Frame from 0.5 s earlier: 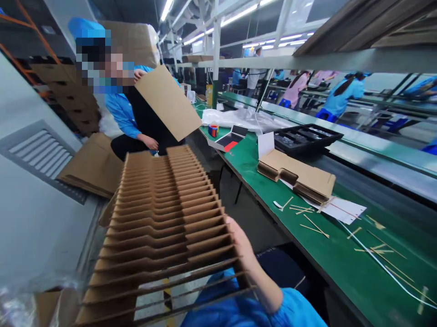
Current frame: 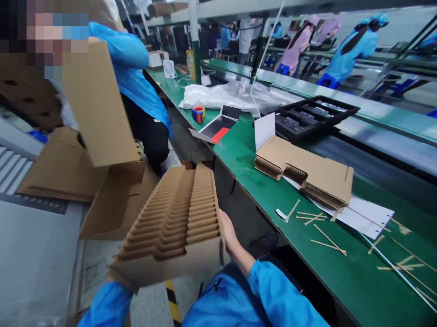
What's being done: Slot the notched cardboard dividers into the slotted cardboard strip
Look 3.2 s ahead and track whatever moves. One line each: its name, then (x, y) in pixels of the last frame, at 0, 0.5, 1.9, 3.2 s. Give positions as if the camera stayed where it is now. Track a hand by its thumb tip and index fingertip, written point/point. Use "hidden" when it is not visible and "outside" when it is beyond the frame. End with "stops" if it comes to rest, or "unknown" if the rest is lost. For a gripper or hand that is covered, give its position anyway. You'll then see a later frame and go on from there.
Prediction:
assembled cardboard divider grid: (174, 223) (192, 187) stops
right hand: (220, 206)/(210, 207) (230, 272)/(225, 276) outside/(432, 288) (349, 233)/(335, 226)

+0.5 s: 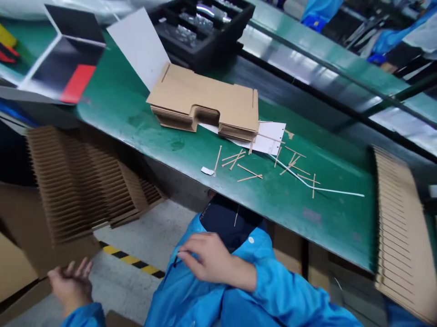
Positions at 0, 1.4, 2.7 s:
right hand: (176, 253)/(175, 257) (305, 164)/(302, 165) (260, 154)/(251, 152)

